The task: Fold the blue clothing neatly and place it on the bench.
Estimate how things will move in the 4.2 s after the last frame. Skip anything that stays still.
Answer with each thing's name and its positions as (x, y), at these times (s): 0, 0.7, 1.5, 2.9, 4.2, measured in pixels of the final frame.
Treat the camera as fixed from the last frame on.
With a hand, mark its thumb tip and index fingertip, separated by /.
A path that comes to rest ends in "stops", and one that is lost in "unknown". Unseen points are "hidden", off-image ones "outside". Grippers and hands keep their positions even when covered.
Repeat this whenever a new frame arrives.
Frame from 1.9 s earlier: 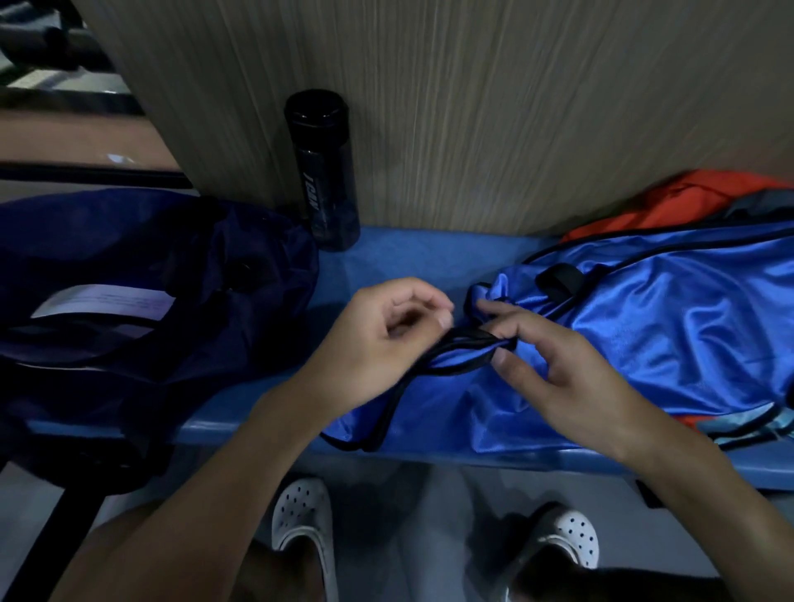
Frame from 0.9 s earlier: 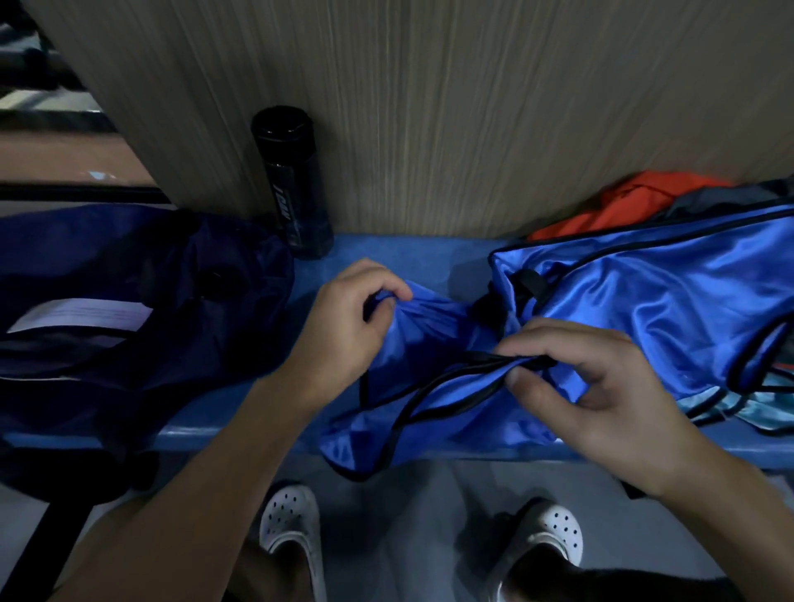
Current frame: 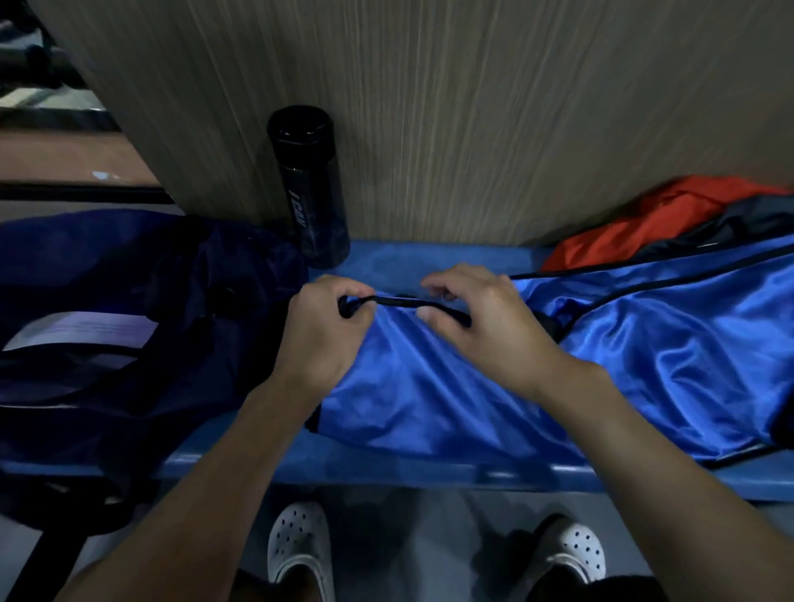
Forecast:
blue satin garment with black trim: (589, 348) (550, 377) (560, 346) (619, 353) (665, 361)
left hand: (370, 300)/(376, 291) (420, 352)/(413, 323) (429, 358)/(427, 318) outside outside
right hand: (421, 308)/(420, 292) (531, 354)/(524, 327) (541, 369)/(549, 340) outside outside

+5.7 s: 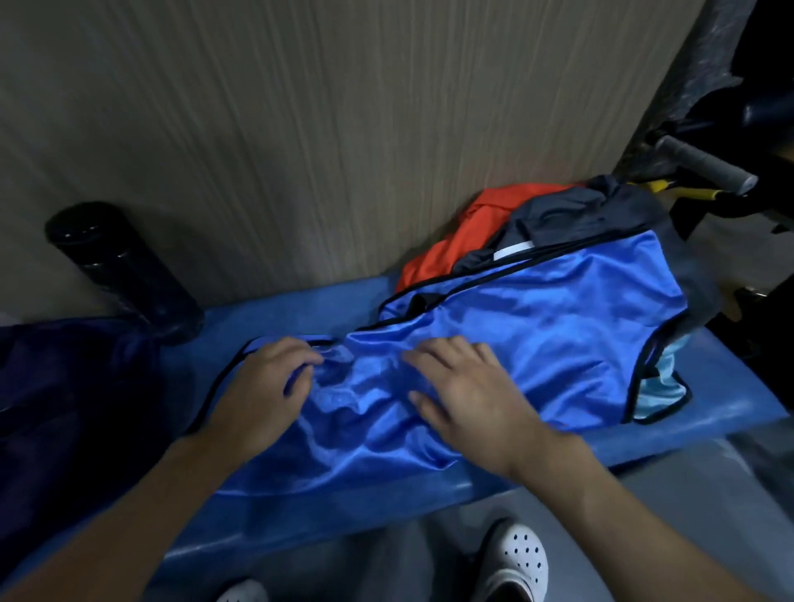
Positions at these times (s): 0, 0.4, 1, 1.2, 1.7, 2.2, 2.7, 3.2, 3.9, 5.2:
blue satin garment with black trim: (478, 348) (459, 355) (443, 365) (438, 366) (407, 372) (467, 381) (474, 378) (465, 378) (473, 373) (393, 389)
left hand: (309, 365)/(318, 362) (302, 383)/(311, 347) (292, 370)/(297, 329) (290, 374)/(295, 331) (349, 327)/(353, 287) (630, 269)/(664, 220) (620, 264)/(639, 262) (604, 243)/(639, 229) (632, 257)/(664, 243) (390, 302)/(395, 294)
right hand: (416, 391)/(410, 358) (369, 365)/(388, 351) (349, 366)/(362, 340) (342, 374)/(352, 337) (400, 327)/(409, 302) (657, 305)/(676, 301) (659, 314)/(669, 314) (636, 308)/(671, 294) (661, 311)/(666, 310) (461, 341)/(468, 331)

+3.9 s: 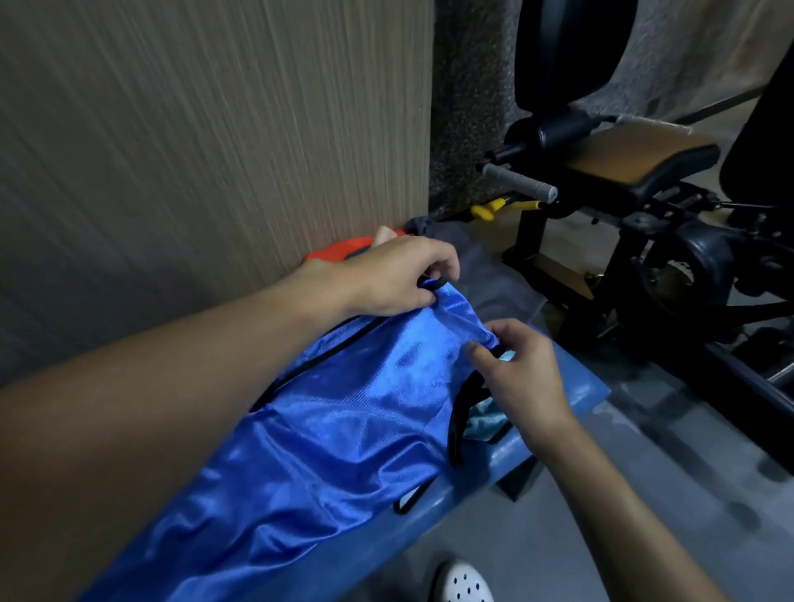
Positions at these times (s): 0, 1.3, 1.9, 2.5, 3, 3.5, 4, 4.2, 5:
blue satin garment with black trim: (310, 453) (220, 502) (214, 512) (157, 539) (83, 579) (60, 601) (173, 534) (197, 547) (229, 544)
left hand: (437, 294)/(456, 277) (211, 400)/(217, 390) outside outside outside outside outside/(128, 587) outside/(146, 553) (251, 465)/(263, 421)
right hand: (464, 341)/(469, 338) (271, 431)/(287, 414) (85, 494)/(104, 451) (62, 484)/(55, 487) (1, 477)/outside (10, 476)/outside (203, 435)/(173, 455) (189, 466)/(180, 468) (322, 476)/(341, 481)

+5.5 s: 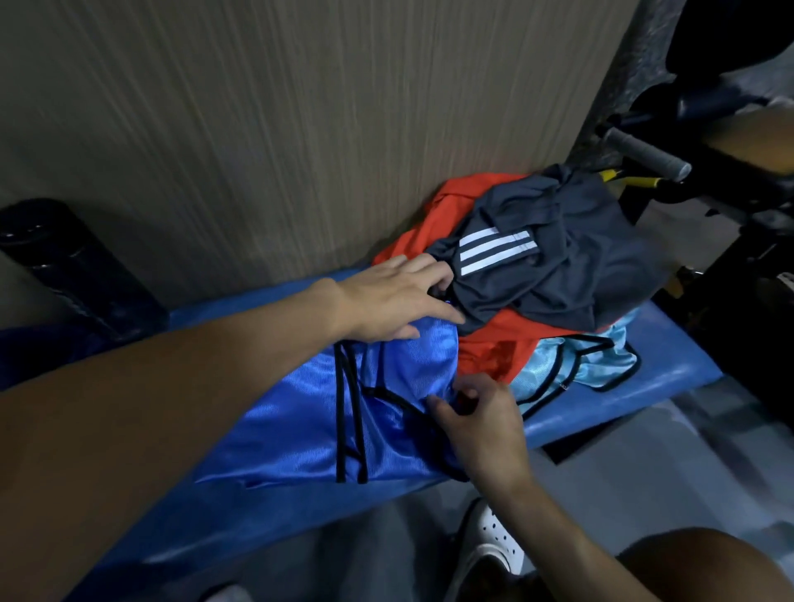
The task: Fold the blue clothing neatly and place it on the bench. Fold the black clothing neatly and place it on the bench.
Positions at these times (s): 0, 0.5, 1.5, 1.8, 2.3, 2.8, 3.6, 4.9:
blue satin garment with black trim: (347, 403) (337, 404) (293, 388) (276, 396) (281, 402) (256, 412) (271, 417) (272, 316)
left hand: (417, 335)/(464, 312) (385, 322)/(393, 318) (278, 354)/(278, 323) (239, 370)/(213, 377) (223, 440)/(235, 414) (170, 468)/(188, 441) (235, 417)/(243, 365) (233, 310)/(225, 289)
right hand: (424, 394)/(445, 394) (410, 401)/(430, 391) (255, 455)/(293, 399) (304, 410)/(306, 365) (341, 417)/(343, 379) (300, 471)/(315, 462) (278, 428)/(314, 373) (281, 308)/(295, 279)

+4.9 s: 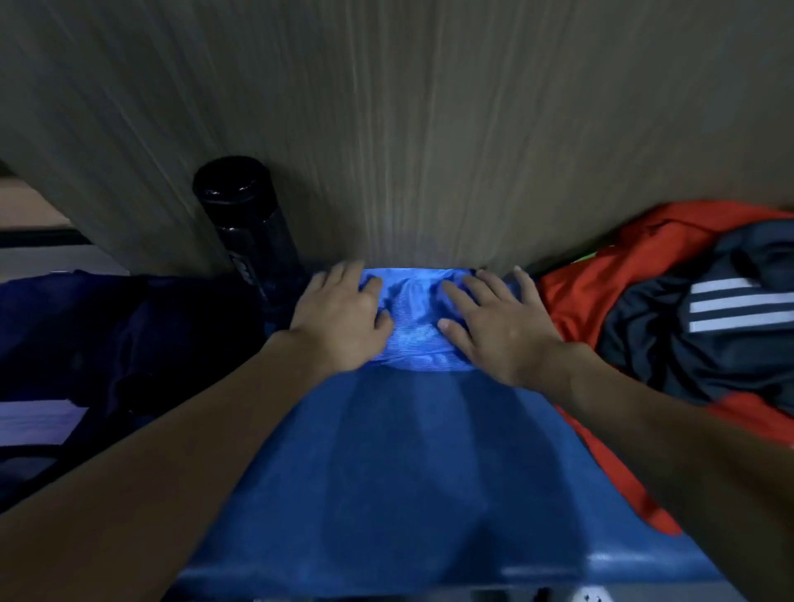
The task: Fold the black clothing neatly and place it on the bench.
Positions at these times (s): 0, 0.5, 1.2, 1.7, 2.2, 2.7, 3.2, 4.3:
blue satin garment with black trim: (416, 319) (380, 318) stops
black T-shirt with white stripes: (713, 317) (782, 325) outside outside hidden hidden hidden hidden
left hand: (386, 306)/(373, 278) (722, 310)/(704, 269) outside unknown
right hand: (443, 318)/(449, 284) outside outside unknown

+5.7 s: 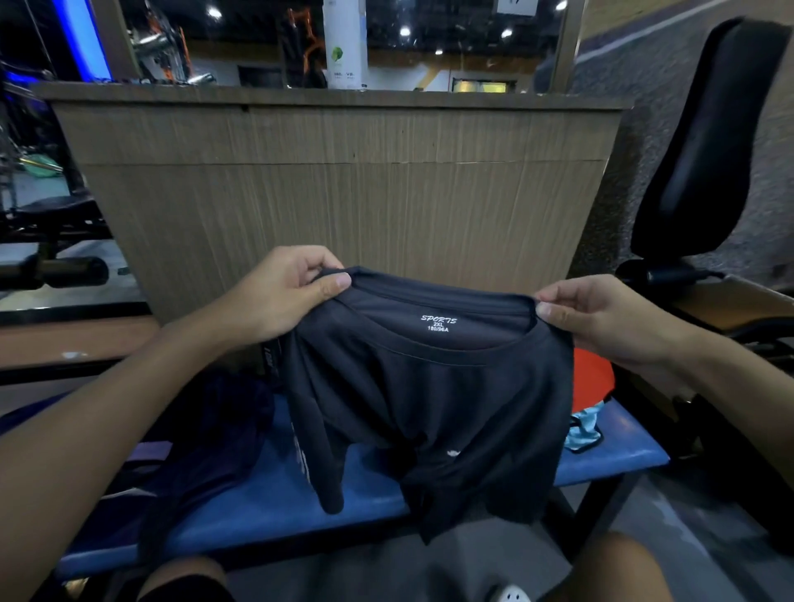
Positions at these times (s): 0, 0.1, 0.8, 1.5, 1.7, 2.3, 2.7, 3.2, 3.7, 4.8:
black T-shirt with white stripes: (434, 397) (436, 398) (453, 466) (436, 426) (450, 418) (442, 444) (432, 439) (428, 435) (456, 430) (442, 419)
left hand: (350, 278)/(350, 289) (345, 272)/(350, 287) (353, 257)/(356, 304) (362, 274)/(359, 306) (366, 265)/(329, 304) (452, 278)/(416, 321) (455, 273)/(432, 320) (431, 313)/(444, 292) (435, 340)/(437, 323) (395, 356)/(394, 341)
right hand: (530, 310)/(520, 314) (545, 324)/(520, 322) (576, 282)/(578, 307) (565, 275)/(548, 289) (562, 277)/(554, 295) (458, 292)/(474, 305) (456, 310)/(440, 311) (432, 322)/(451, 252) (453, 290)/(456, 295) (501, 261)/(503, 267)

